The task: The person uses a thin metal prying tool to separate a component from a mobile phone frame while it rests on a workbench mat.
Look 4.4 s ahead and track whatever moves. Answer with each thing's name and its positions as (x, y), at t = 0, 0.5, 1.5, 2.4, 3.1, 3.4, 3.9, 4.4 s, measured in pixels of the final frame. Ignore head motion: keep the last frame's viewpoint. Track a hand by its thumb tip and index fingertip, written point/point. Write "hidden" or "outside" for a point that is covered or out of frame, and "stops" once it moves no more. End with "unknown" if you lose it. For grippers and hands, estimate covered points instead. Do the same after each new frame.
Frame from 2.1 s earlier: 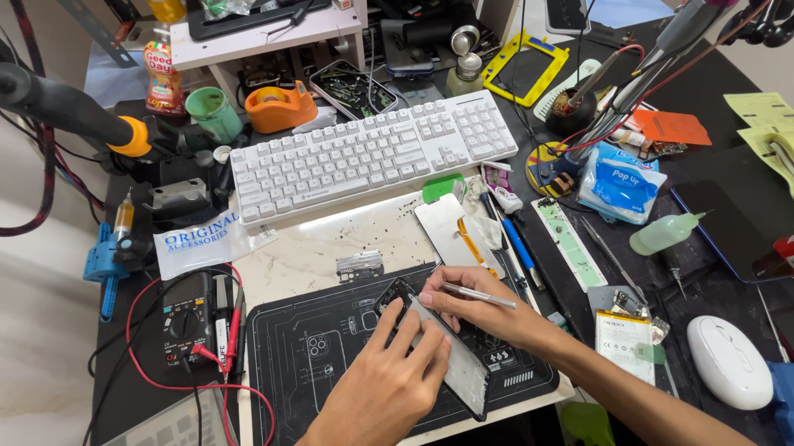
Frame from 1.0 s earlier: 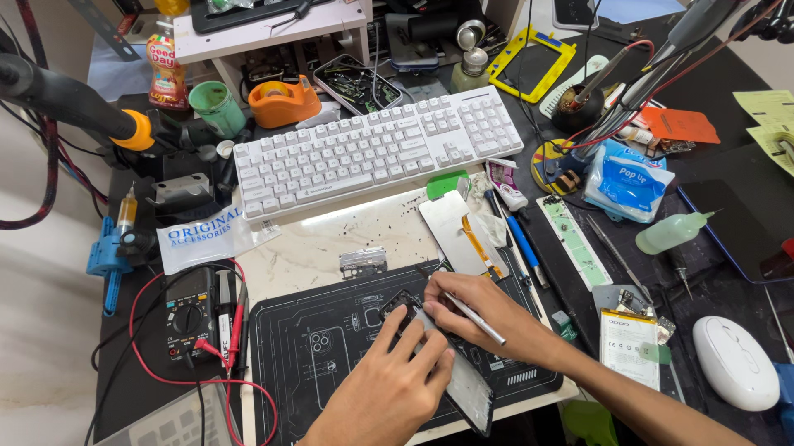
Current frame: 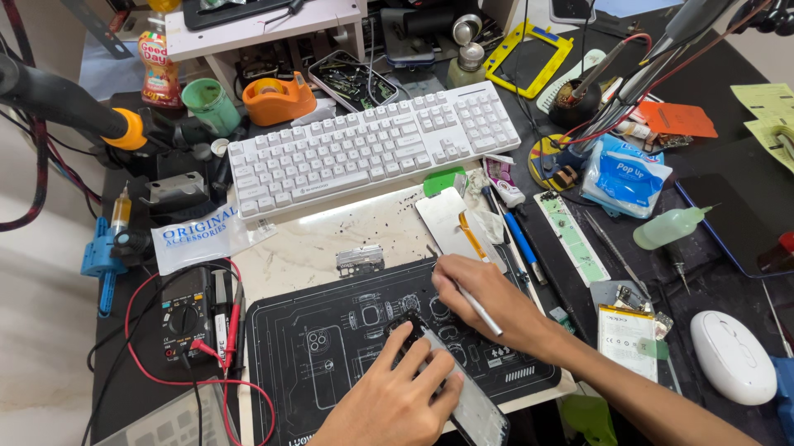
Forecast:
phone frame with silver plate: (452, 378) (446, 379) (428, 370) (421, 367) (419, 370) (420, 371) (426, 363) (423, 349)
thin metal prying tool: (468, 295) (460, 299) (467, 276) (518, 293) (521, 289) (522, 293) (537, 272) (519, 266)
left hand: (447, 401)/(447, 378) (443, 400)/(440, 381) (412, 381)/(413, 363) (405, 386)/(409, 360) (405, 383)/(407, 362) (409, 385)/(407, 367) (413, 389)/(419, 355) (407, 371)/(423, 343)
right hand: (435, 285)/(446, 287) (437, 308)/(428, 297) (454, 268)/(447, 247) (458, 330)/(425, 296) (466, 319)/(416, 282) (473, 322)/(413, 290) (491, 307)/(419, 294) (478, 304)/(409, 291)

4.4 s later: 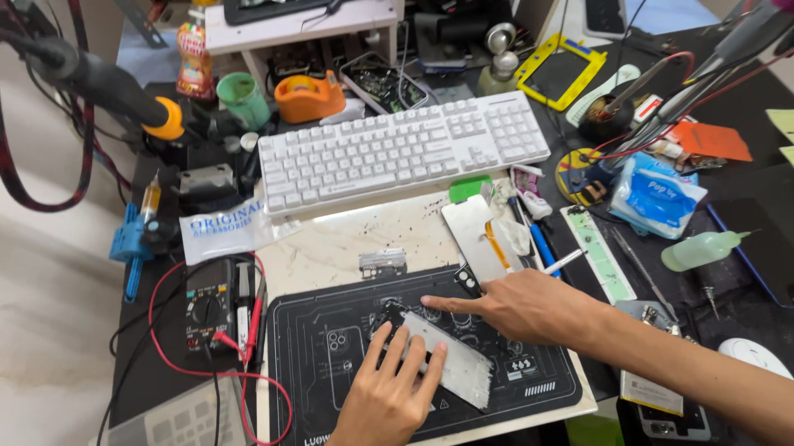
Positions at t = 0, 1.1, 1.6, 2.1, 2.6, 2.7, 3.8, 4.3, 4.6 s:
thin metal prying tool: (538, 276) (521, 329) (523, 356) (541, 346) (513, 330) (514, 322) (567, 386) (552, 397) (597, 389)
left hand: (420, 374)/(438, 347) (433, 385)/(448, 350) (436, 387)/(452, 351) (442, 388)/(451, 354) (440, 389)/(451, 354) stops
right hand: (494, 311)/(425, 294) (497, 333)/(483, 306) (496, 353)/(476, 348) (496, 347)/(468, 327) (505, 338)/(485, 309) (515, 335)/(500, 328) (548, 386)/(550, 375) (545, 389)/(557, 380) (594, 419)/(566, 385)

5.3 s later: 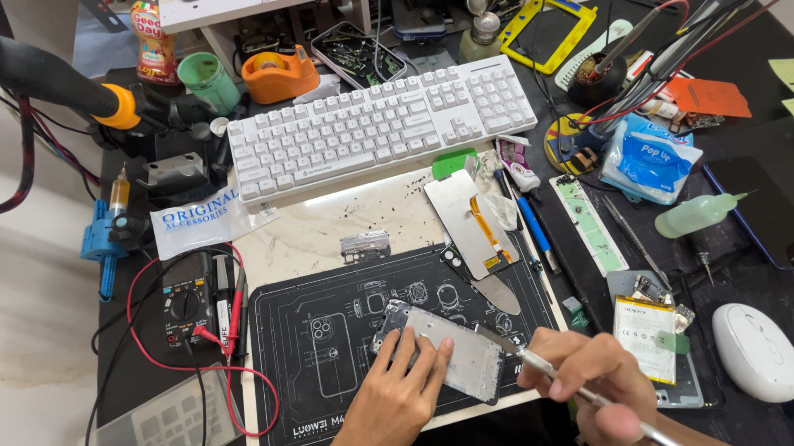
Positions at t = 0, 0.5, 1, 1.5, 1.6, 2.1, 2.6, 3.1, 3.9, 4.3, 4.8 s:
phone frame with silver plate: (440, 348) (436, 348) (436, 346) (437, 351) (436, 350) (438, 349) (438, 348) (433, 346) (444, 368) stops
thin metal prying tool: (571, 384) (511, 371) (517, 367) (501, 364) (493, 362) (513, 382) (528, 350) (522, 370) (524, 375) (496, 376) (495, 372)
left hand: (428, 374)/(445, 339) (429, 380)/(440, 335) (424, 376)/(439, 334) (429, 379)/(441, 338) (428, 378)/(442, 338) (429, 376)/(440, 339) (421, 379)/(435, 338) (419, 378)/(434, 333) (441, 396)/(450, 359) stops
right hand: (627, 415)/(560, 379) (482, 362)/(486, 354) (491, 365)/(486, 347) (476, 386)/(473, 359) (469, 390)/(471, 358) (492, 410)/(496, 362) (507, 350)/(497, 329) (493, 367)/(491, 349) (485, 364)/(487, 351) (465, 368)/(464, 352) (466, 369)/(466, 353)

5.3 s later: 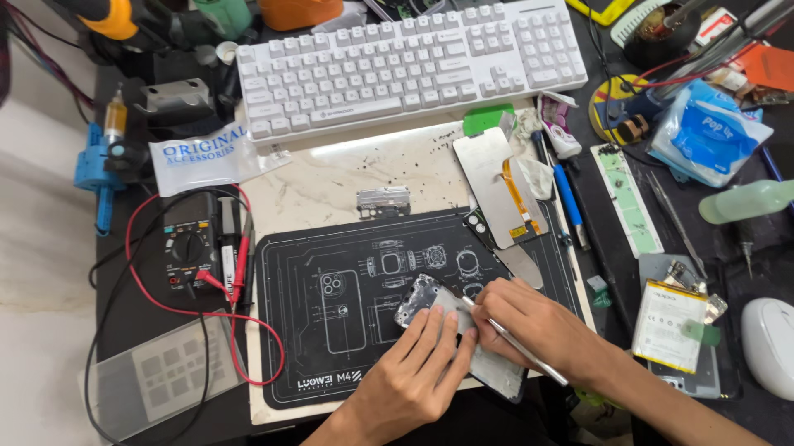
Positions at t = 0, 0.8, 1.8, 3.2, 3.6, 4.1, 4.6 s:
thin metal prying tool: (511, 339) (508, 317) (513, 329) (511, 345) (511, 343) (507, 341) (493, 334)
left hand: (456, 355)/(468, 331) (452, 358)/(465, 328) (449, 356)/(463, 326) (446, 352)/(459, 319) (447, 350)/(460, 317) (446, 351)/(460, 316) (447, 350)/(455, 322)
right hand: (480, 333)/(485, 320) (490, 308)/(493, 299) (498, 329)/(470, 254) (487, 341)/(492, 326) (485, 340)/(492, 326) (482, 335)/(490, 327) (470, 335)/(480, 326)

